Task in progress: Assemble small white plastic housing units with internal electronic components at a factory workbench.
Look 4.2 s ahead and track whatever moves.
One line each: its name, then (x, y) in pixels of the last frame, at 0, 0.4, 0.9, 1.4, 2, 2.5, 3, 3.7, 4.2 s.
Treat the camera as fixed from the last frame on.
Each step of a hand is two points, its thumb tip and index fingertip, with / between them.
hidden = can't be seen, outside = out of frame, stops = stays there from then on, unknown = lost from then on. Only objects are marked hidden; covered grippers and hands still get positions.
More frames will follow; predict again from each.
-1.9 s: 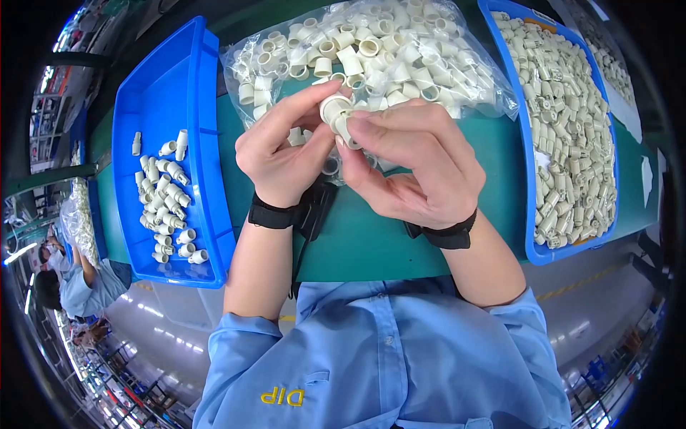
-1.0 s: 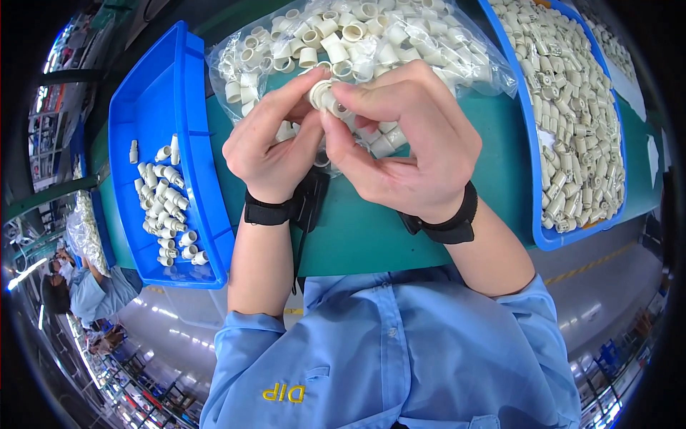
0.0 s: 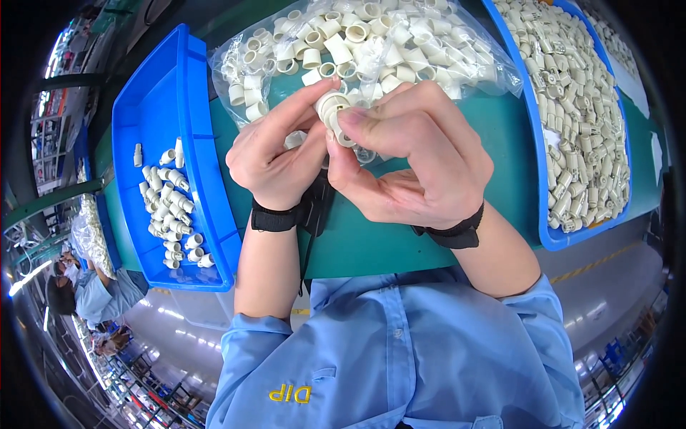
white plastic sleeve: (331, 105) (331, 104) (331, 120) (236, 94) hidden hidden hidden hidden hidden
white socket insert: (343, 125) (347, 116) (324, 92) (251, 84) hidden hidden hidden hidden hidden
white plastic sleeve: hidden hidden hidden hidden hidden hidden (311, 65) (326, 88) (328, 96)
left hand: (329, 111)/(321, 79) (333, 111)/(319, 77) (334, 131)/(331, 105) (254, 96)/(241, 81) (281, 109)/(281, 89) (313, 78)/(301, 55) (325, 79)/(308, 53) (356, 95)/(322, 71) (361, 104)/(330, 78)
right hand: (346, 133)/(350, 120) (349, 127)/(354, 105) (340, 135)/(314, 72) (364, 105)/(362, 23) (462, 21)/outside (575, 88)/(574, 70) (551, 62)/(547, 50) (557, 87)/(555, 65) (560, 71)/(567, 56)

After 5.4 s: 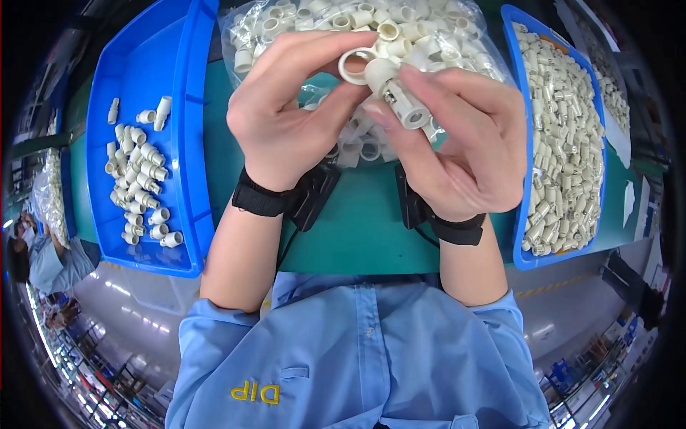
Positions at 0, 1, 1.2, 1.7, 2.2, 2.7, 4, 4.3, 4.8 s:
white plastic sleeve: (357, 65) (356, 72) (354, 72) (352, 67) (362, 82) (164, 195) hidden hidden hidden
white socket insert: (398, 94) (375, 93) (377, 92) (359, 75) (397, 87) (183, 167) hidden hidden hidden
white plastic sleeve: hidden hidden hidden hidden hidden hidden (395, 65) (374, 88) (381, 97)
white socket insert: hidden hidden hidden hidden hidden hidden (474, 131) (413, 109) (398, 125)
left hand: (357, 79)/(366, 37) (357, 78)/(354, 39) (351, 77)/(357, 45) (347, 77)/(356, 40) (368, 99)/(385, 62) (189, 192)/(163, 161) (385, 83)/(408, 45) (366, 94)/(384, 61) (368, 99)/(384, 61)
right hand: (377, 110)/(415, 74) (368, 97)/(391, 82) (365, 103)/(387, 74) (372, 98)/(393, 68) (409, 66)/(348, 68) (530, 225)/(438, 172) (477, 143)/(489, 118) (399, 121)/(419, 98) (384, 132)/(407, 112)

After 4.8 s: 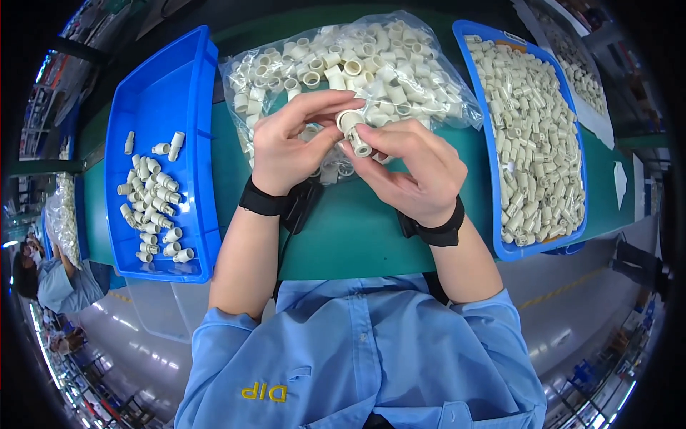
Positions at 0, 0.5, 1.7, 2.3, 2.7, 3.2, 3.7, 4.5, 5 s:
white plastic sleeve: (348, 120) (350, 123) (355, 231) (345, 301) (354, 266) (154, 201) hidden hidden hidden
white socket insert: (358, 138) (361, 136) (348, 224) (345, 311) (229, 237) (160, 178) hidden hidden hidden
white socket insert: hidden hidden hidden hidden hidden hidden hidden (360, 103) (354, 150)
left hand: (340, 123)/(346, 91) (338, 124)/(349, 93) (359, 241)/(356, 166) (348, 281)/(347, 215) (354, 278)/(334, 193) (159, 207)/(140, 177) (278, 129)/(285, 110) (343, 131)/(333, 104) (337, 132)/(338, 107)
right hand: (350, 146)/(361, 126) (349, 141)/(368, 129) (356, 235)/(350, 205) (333, 276)/(360, 272) (335, 286)/(362, 264) (484, 196)/(500, 170) (523, 174)/(532, 173) (367, 105)/(349, 91) (346, 160)/(360, 134)

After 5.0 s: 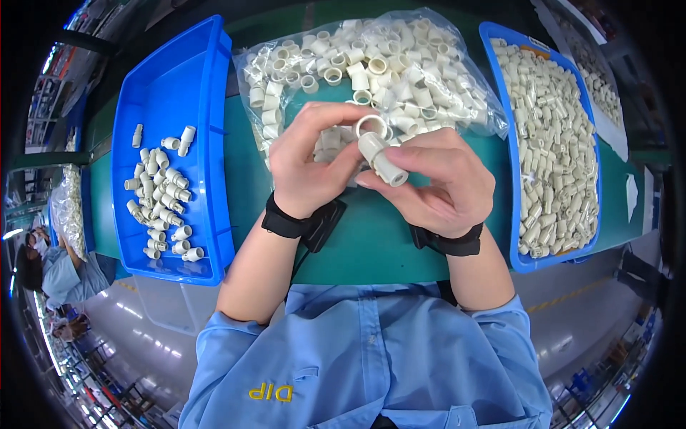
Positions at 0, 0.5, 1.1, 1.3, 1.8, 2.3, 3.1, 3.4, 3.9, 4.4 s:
white plastic sleeve: (371, 128) (366, 132) (370, 127) (368, 128) (369, 132) (366, 125) (372, 125) (371, 119) (175, 184) hidden
white socket insert: (383, 160) (386, 155) (381, 151) (381, 151) (386, 148) (370, 130) (379, 121) (381, 116) (183, 160) hidden
left hand: (361, 137)/(365, 111) (358, 138)/(364, 112) (350, 130)/(365, 107) (350, 129)/(366, 109) (358, 137)/(373, 115) (358, 134)/(365, 105) (367, 134)/(372, 107) (367, 130)/(373, 102) (186, 196)/(166, 177) (290, 140)/(294, 125)
right hand: (371, 169)/(391, 145) (369, 164)/(394, 141) (374, 153)/(382, 135) (375, 153)/(382, 136) (373, 151)/(384, 134) (392, 129)/(376, 145) (381, 120)/(349, 127) (384, 117)/(350, 126) (509, 199)/(496, 177) (529, 181)/(533, 177)

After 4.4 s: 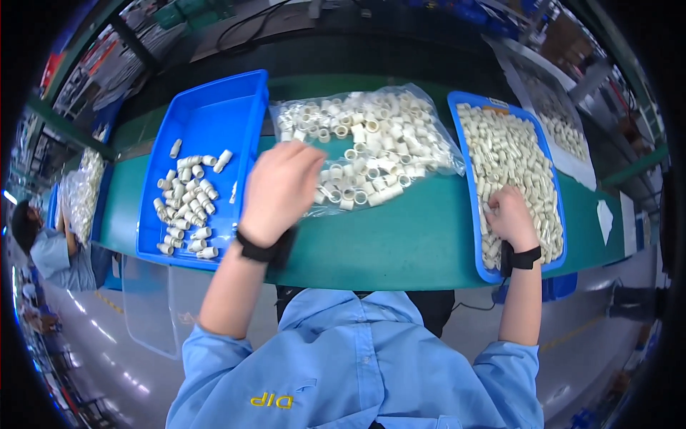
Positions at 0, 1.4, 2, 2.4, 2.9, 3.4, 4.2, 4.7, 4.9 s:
left hand: (309, 166)/(314, 156) (349, 169)/(351, 144) (343, 169)/(354, 146) (343, 171)/(361, 145) (341, 171)/(361, 143) (339, 171)/(365, 146) (340, 178)/(365, 153) (339, 176)/(361, 156) (341, 175)/(360, 157)
right hand: (492, 212)/(495, 209) (363, 174)/(373, 156) (363, 179)/(372, 165) (356, 183)/(364, 170) (356, 183)/(364, 170) (356, 177)/(363, 163) (355, 180)/(361, 163) (347, 182)/(356, 166) (349, 185)/(360, 166)

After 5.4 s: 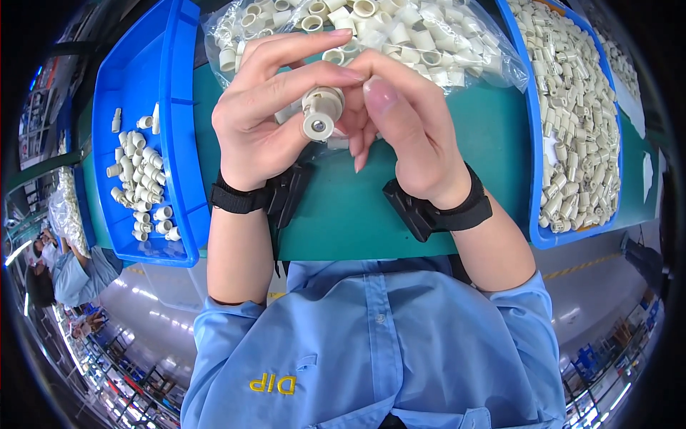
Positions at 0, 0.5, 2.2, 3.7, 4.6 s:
white plastic sleeve: (324, 102) (327, 94) (343, 105) (340, 89) hidden
white socket insert: (318, 121) (320, 97) (344, 100) (358, 92) hidden
left hand: (340, 106)/(349, 72) (347, 114)/(347, 75) (344, 109)/(351, 74) (342, 101)/(354, 67) (261, 107)/(263, 83)
right hand: (357, 93)/(352, 112) (371, 71)/(343, 119) (338, 106)/(327, 87) (365, 82)/(333, 91) (573, 151)/(581, 139)

